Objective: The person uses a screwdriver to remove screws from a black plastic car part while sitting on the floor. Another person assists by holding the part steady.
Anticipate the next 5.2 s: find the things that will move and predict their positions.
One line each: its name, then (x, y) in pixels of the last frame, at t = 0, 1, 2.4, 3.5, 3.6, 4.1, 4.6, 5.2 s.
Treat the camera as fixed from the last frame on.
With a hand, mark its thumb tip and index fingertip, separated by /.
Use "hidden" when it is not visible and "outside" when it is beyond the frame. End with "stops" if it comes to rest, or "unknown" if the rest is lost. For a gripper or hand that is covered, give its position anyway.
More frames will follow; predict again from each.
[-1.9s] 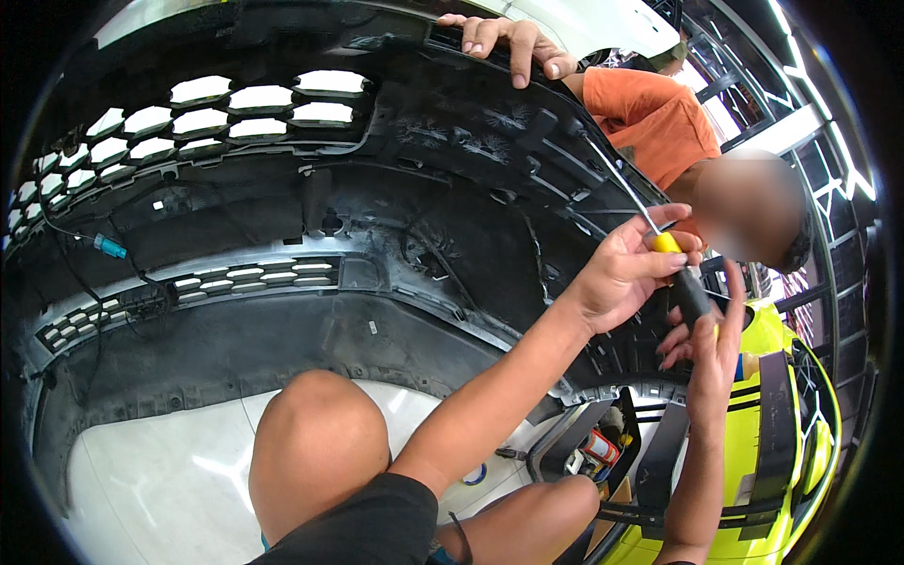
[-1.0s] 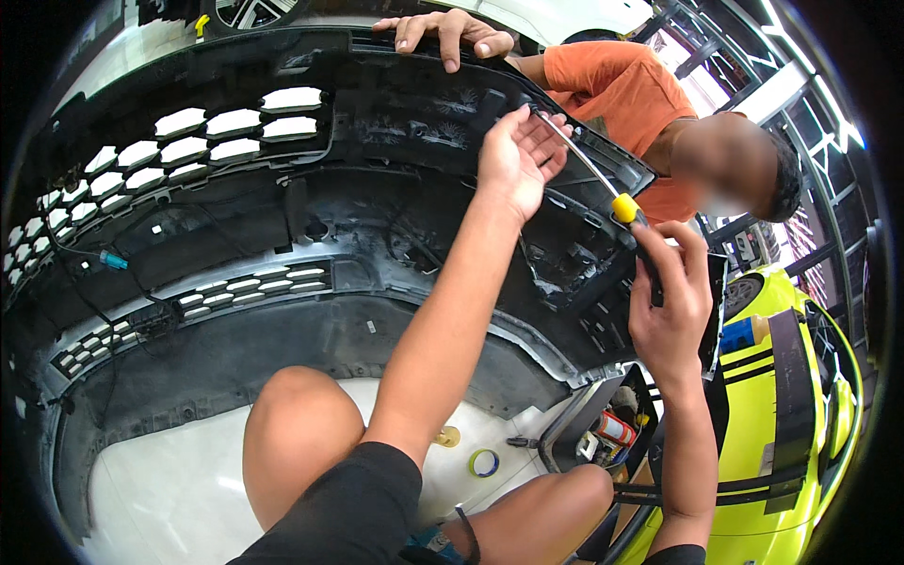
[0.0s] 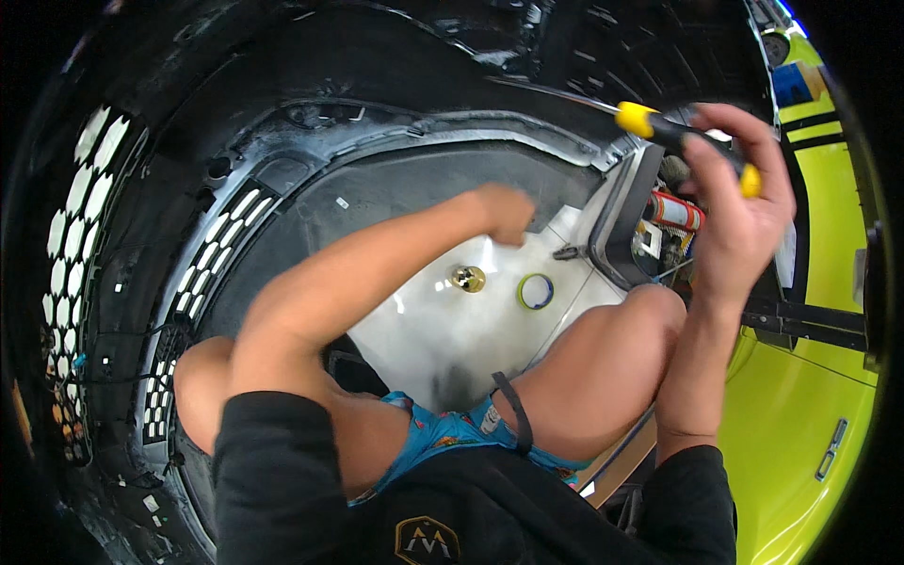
yellow and black screwdriver: (636, 120) (465, 129) outside (515, 91) (520, 109) (507, 188) (592, 234) (608, 268)
black plastic car bumper: (240, 141) (240, 141) (240, 141) (240, 141) (240, 141) (240, 141) (240, 141) (245, 100)
left hand: (512, 237)/(506, 228) (371, 60)/(395, 62) unknown
right hand: (694, 144)/(701, 111) (499, 165)/(496, 138) unknown

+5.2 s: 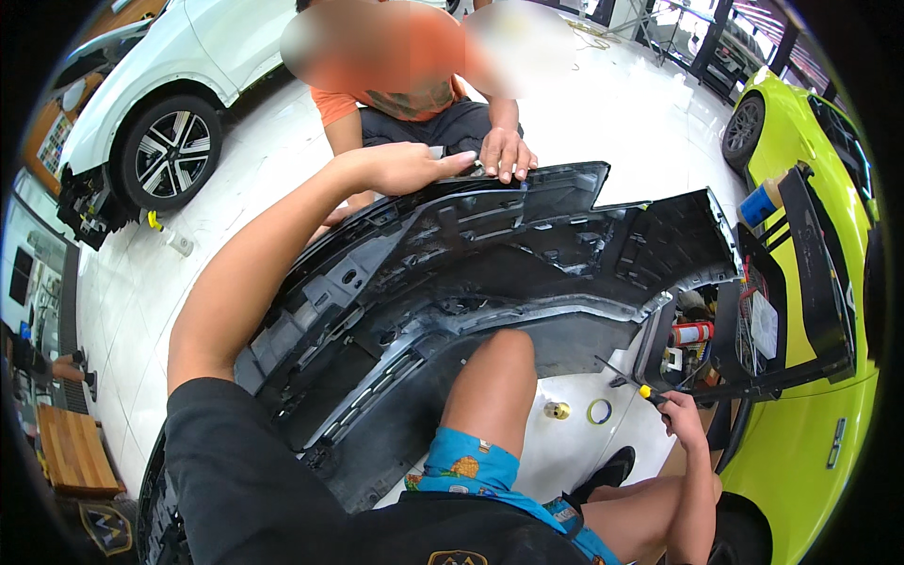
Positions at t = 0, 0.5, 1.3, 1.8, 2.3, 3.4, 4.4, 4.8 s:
yellow and black screwdriver: (646, 391) (644, 391) (643, 411) (650, 416) (652, 388) (598, 361) (567, 354) (555, 351)
black plastic car bumper: (410, 290) (393, 304) (386, 318) (414, 302) (424, 295) (452, 353) (477, 359) (428, 323)
left hand: (480, 158)/(431, 187) (387, 167)/(408, 197) (373, 170)/(394, 202) (375, 219)/(392, 203) (373, 223)/(389, 204) (369, 253)/(363, 231) (373, 237)/(379, 228) (366, 230)/(375, 220)
right hand: (662, 407)/(658, 407) (662, 407)/(657, 408) (659, 426)/(653, 425) (664, 429)/(659, 428) (667, 407)/(661, 404) (591, 367)/(596, 360) (593, 396)/(595, 390) (559, 357)/(568, 359)

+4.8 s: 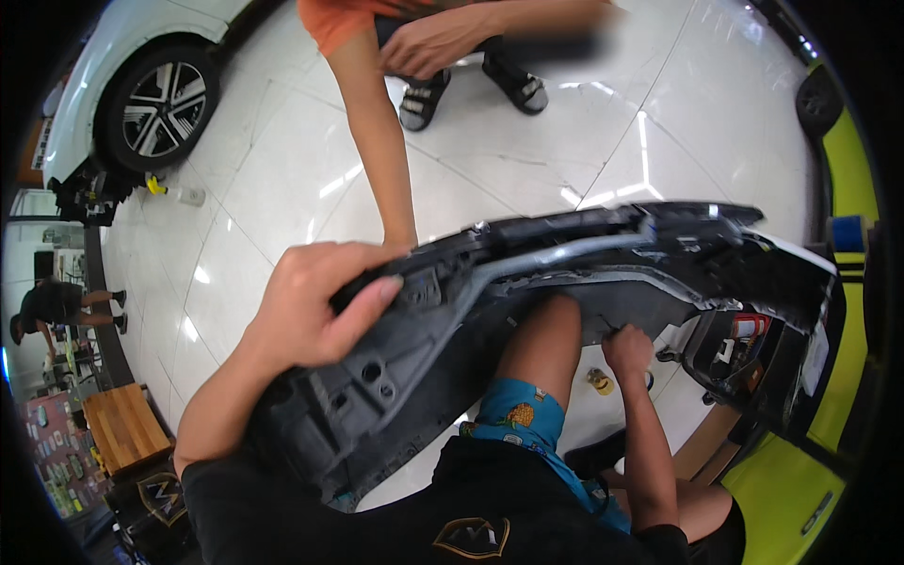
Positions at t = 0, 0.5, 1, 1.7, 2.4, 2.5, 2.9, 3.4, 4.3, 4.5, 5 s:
yellow and black screwdriver: (610, 328) hidden hidden (631, 302) (616, 315) (631, 322) (626, 291) (636, 294) (637, 296) (639, 297) (652, 301)
black plastic car bumper: (473, 304) (413, 302) (405, 288) (401, 284) (440, 295) stops
left hand: (384, 287)/(397, 255) (378, 273)/(371, 244) (488, 369)/(504, 374) (621, 313)/(607, 312) (550, 254)/(553, 233) (546, 244)/(543, 224) (546, 220)/(549, 208) (558, 219)/(560, 205) (564, 228)/(565, 220) (565, 229)/(566, 221) (596, 254)/(612, 242)
right hand: (613, 337)/(622, 339) (601, 304)/(610, 296) (596, 304)/(597, 294) (637, 296)/(644, 283) (633, 332)/(629, 321) (649, 339)/(639, 326) (653, 344)/(640, 330) (659, 343)/(645, 336) (659, 339)/(646, 327) (658, 341)/(647, 329) (678, 332)/(662, 319)

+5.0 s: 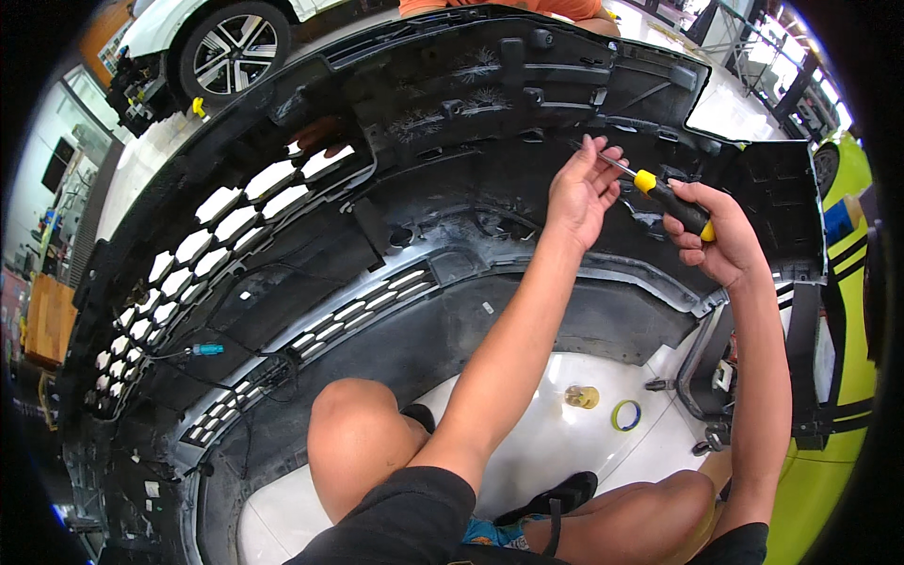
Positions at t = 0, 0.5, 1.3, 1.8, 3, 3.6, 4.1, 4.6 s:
black plastic car bumper: (418, 226) (418, 226) (418, 226) (418, 226) (418, 226) (460, 219) (483, 209) (490, 203)
left hand: (585, 137)/(599, 143) (589, 140)/(609, 144) (557, 135)/(575, 134) (559, 137)/(575, 136) (535, 148)/(546, 145) (602, 24)/(544, 21) (628, 50)/(563, 45) (621, 50)/(559, 29)
right hand: (678, 183)/(661, 196) (668, 219)/(660, 177) (659, 214)/(645, 216) (655, 211)/(657, 204) (678, 166)/(665, 191) (671, 165)/(657, 188) (666, 210)/(678, 202) (660, 209)/(655, 209)

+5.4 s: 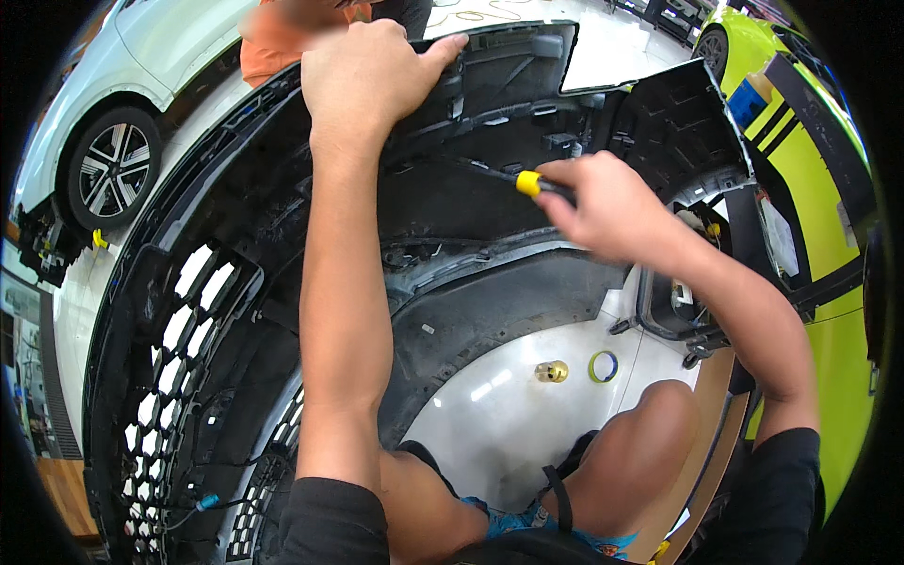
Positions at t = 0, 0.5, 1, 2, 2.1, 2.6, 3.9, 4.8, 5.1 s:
black plastic car bumper: (388, 254) (378, 258) (378, 256) (384, 273) stops
left hand: (462, 50)/(390, 45) (452, 47)/(385, 52) (439, 39)/(394, 37) (501, 185)/(507, 172) (497, 186)/(503, 177) (489, 183)/(493, 171) (461, 175)/(469, 164) (440, 175)/(449, 165) (463, 185)/(472, 177)
right hand: (546, 209)/(545, 193) (564, 164)/(533, 175) (557, 210)/(529, 182) (598, 207)/(598, 174) (591, 222)/(602, 163) (578, 230)/(576, 183) (585, 207)/(574, 194) (573, 224)/(562, 205) (581, 204)/(570, 189)

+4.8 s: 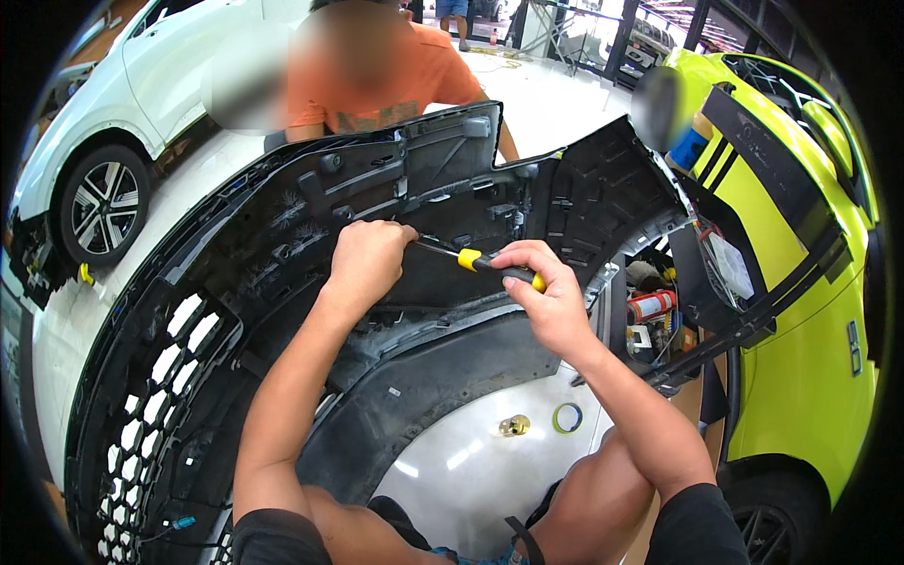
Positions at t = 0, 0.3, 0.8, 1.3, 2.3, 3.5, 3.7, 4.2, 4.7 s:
yellow and black screwdriver: (469, 258) (466, 258) (462, 261) (464, 270) (478, 269) (506, 261) (514, 275) (521, 280) (519, 284)
left hand: (399, 247)/(408, 238) (419, 256)/(427, 249) (410, 251)/(414, 244) (400, 246)/(404, 238) (373, 250)/(389, 235) (524, 429)/(525, 429) (519, 428)/(518, 428) (519, 426)/(516, 426) (559, 315)/(552, 327)
right hand: (510, 283)/(500, 267) (515, 265)/(507, 254) (497, 290)/(502, 258) (499, 285)/(494, 271) (513, 281)/(506, 271) (544, 272)/(535, 263) (550, 283)/(541, 275) (561, 287)/(552, 281) (570, 277)/(560, 274)

